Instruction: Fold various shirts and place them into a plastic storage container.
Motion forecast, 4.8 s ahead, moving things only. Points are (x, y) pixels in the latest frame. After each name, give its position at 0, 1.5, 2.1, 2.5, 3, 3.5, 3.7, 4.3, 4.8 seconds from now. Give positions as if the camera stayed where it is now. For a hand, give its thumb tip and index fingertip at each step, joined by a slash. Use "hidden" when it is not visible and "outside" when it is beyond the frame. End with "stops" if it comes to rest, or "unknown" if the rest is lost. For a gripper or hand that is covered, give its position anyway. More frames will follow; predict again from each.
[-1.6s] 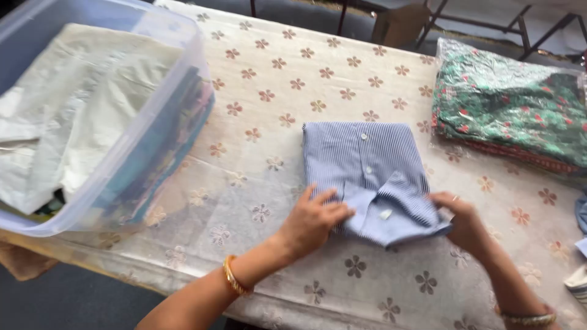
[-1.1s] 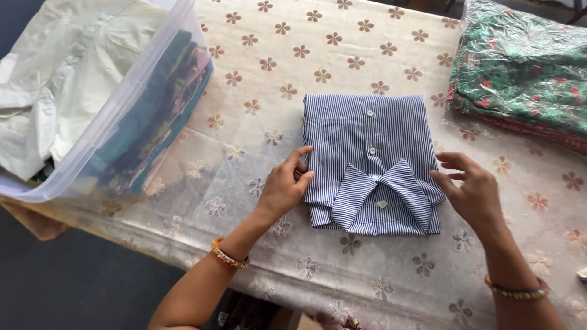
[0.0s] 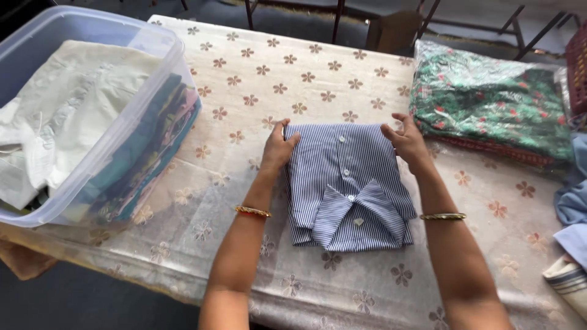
blue and white striped shirt: (349, 185) (349, 184) (344, 181) (346, 179) (344, 180) (343, 183) (342, 184) (343, 187) (256, 159)
left hand: (298, 137)/(288, 119) (300, 142)/(291, 111) (321, 203)/(325, 168) (301, 199)/(294, 169) (294, 204)/(280, 176) (293, 206)/(283, 182) (298, 207)/(282, 167) (302, 200)/(300, 167) (202, 176)/(208, 117)
right hand: (384, 128)/(393, 117) (381, 133)/(393, 112) (404, 172)/(406, 157) (409, 194)/(413, 172) (401, 208)/(407, 195) (399, 204)/(402, 199) (398, 205)/(397, 178) (389, 200)/(383, 164) (300, 190)/(294, 127)

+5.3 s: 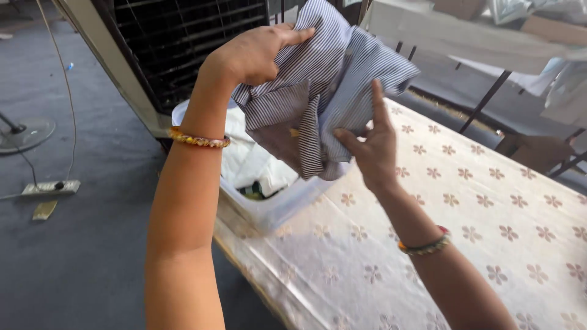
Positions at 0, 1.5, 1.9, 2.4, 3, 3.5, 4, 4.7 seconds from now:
blue and white striped shirt: (323, 90) (269, 72) (281, 97) (292, 106) (321, 100) (339, 104) (331, 121) hidden
left hand: (269, 64)/(317, 25) (249, 77)/(250, 48) (236, 93)/(243, 85) (304, 147)/(317, 100) (298, 160)/(316, 109) (273, 163)/(291, 111) (315, 150)/(342, 99) unknown
right hand: (335, 134)/(376, 78) (308, 96)/(319, 72) (325, 143)/(321, 124) (340, 143)/(337, 106) (315, 157)/(320, 110) (316, 111)/(330, 85) (404, 258)/(406, 221) (400, 276)/(404, 244)

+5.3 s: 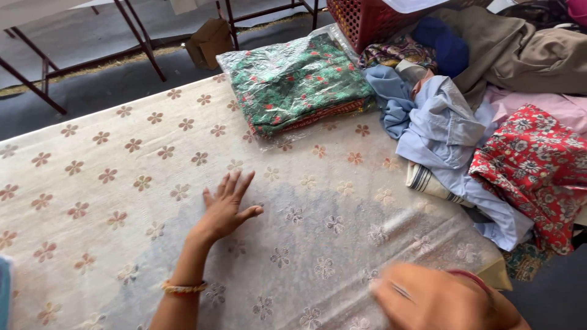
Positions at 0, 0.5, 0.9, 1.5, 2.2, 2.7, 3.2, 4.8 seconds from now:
red floral shirt: (534, 170) (534, 170) (534, 170) (531, 165) hidden hidden (448, 234) (232, 173)
left hand: (261, 214)/(252, 176) (270, 202)/(260, 171) (270, 201)/(261, 171) (269, 199)/(261, 170) (272, 196)/(263, 169) (277, 195)/(269, 167) (313, 200)/(310, 162) outside
right hand: (375, 308)/(361, 303) outside/(442, 327) unknown

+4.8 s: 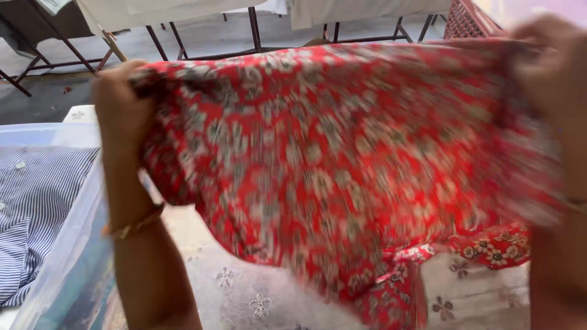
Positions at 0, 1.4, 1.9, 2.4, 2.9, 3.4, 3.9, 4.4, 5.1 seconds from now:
red floral shirt: (344, 165) (360, 203) (348, 206) (351, 197) (336, 192) (347, 199) (328, 175) (330, 173) (339, 176)
left hand: (158, 88)/(157, 81) (223, 180)/(230, 162) (213, 181)/(207, 165) (255, 182)/(245, 164) (255, 180)/(238, 168) (243, 158)/(239, 175) (194, 111)/(209, 107) (251, 152)/(245, 135) (233, 222)/(232, 201)
right hand: (502, 52)/(497, 40) (397, 174)/(402, 151) (387, 132)/(404, 104) (329, 205)/(326, 157) (367, 71)/(361, 68) (372, 149)/(378, 131) (407, 94)/(407, 85) (395, 144)/(392, 123) (373, 285)/(353, 266)

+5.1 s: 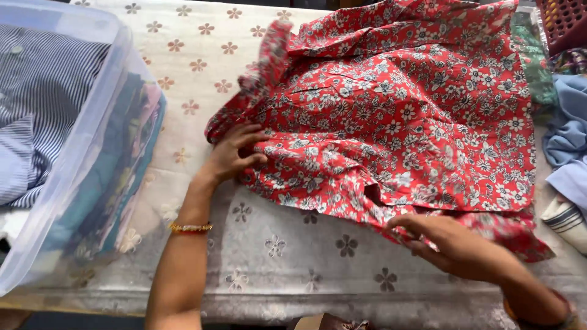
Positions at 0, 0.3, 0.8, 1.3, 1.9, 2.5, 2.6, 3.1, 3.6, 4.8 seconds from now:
red floral shirt: (390, 124) (381, 119) (382, 90) (377, 103) (364, 150) (358, 147) (359, 145) (343, 134) (336, 127) (326, 133)
left hand: (265, 157)/(266, 134) (251, 140)/(253, 124) (262, 147)/(249, 111) (223, 130)/(225, 124) (237, 175)/(250, 141) (269, 161)/(269, 129) (285, 191)/(297, 154) (237, 125)/(238, 123) (249, 158)/(246, 145) (226, 158)/(222, 152)
right hand: (409, 243)/(390, 221) (430, 104)/(421, 121) (453, 163)/(448, 124) (496, 186)/(492, 169) (499, 174)/(500, 164) (478, 178)/(486, 175) (481, 179)/(488, 177) (484, 177)/(488, 174) (514, 181)/(526, 159) (509, 193)/(499, 167)

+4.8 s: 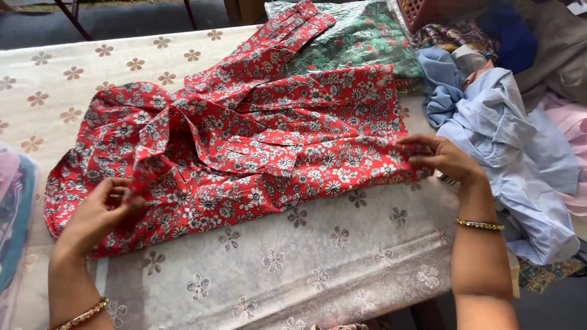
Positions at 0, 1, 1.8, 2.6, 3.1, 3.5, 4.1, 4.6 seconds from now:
red floral shirt: (243, 147) (253, 151) (242, 160) (265, 157) (264, 151) (256, 159) (249, 152) (253, 153)
left hand: (138, 198)/(133, 192) (121, 236)/(125, 195) (249, 232)/(245, 187) (231, 223)/(233, 184) (182, 231)/(198, 210) (165, 208)/(148, 174) (134, 219)/(134, 215) (185, 209)/(169, 198)
right hand: (409, 164)/(398, 144) (424, 178)/(420, 171) (375, 142)/(381, 137) (377, 152)/(379, 126) (282, 182)/(273, 164) (352, 99)/(342, 100) (411, 147)/(401, 146) (371, 153)/(376, 137)

